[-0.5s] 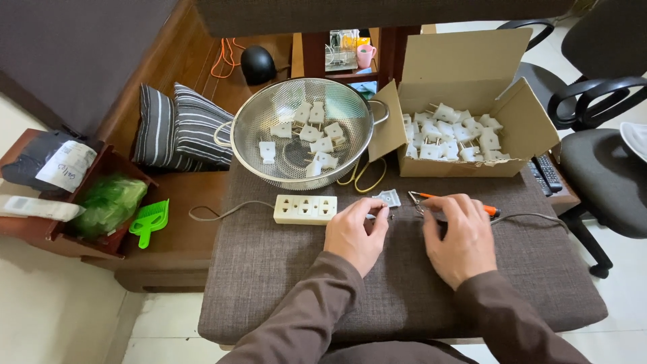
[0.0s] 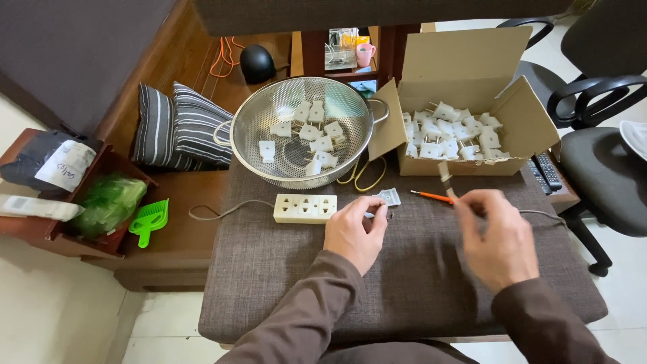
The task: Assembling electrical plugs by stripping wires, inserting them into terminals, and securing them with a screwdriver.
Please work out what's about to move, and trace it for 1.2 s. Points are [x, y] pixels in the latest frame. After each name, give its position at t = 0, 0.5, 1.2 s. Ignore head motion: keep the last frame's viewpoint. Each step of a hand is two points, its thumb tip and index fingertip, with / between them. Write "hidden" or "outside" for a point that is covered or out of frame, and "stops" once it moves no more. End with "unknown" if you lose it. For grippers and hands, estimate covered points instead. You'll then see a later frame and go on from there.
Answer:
grey electrical cable with stripped ends: [526, 212] [533, 157] [500, 224]
right hand: [461, 208]/[463, 205] [550, 99]/[533, 86] [418, 200]/[415, 195]

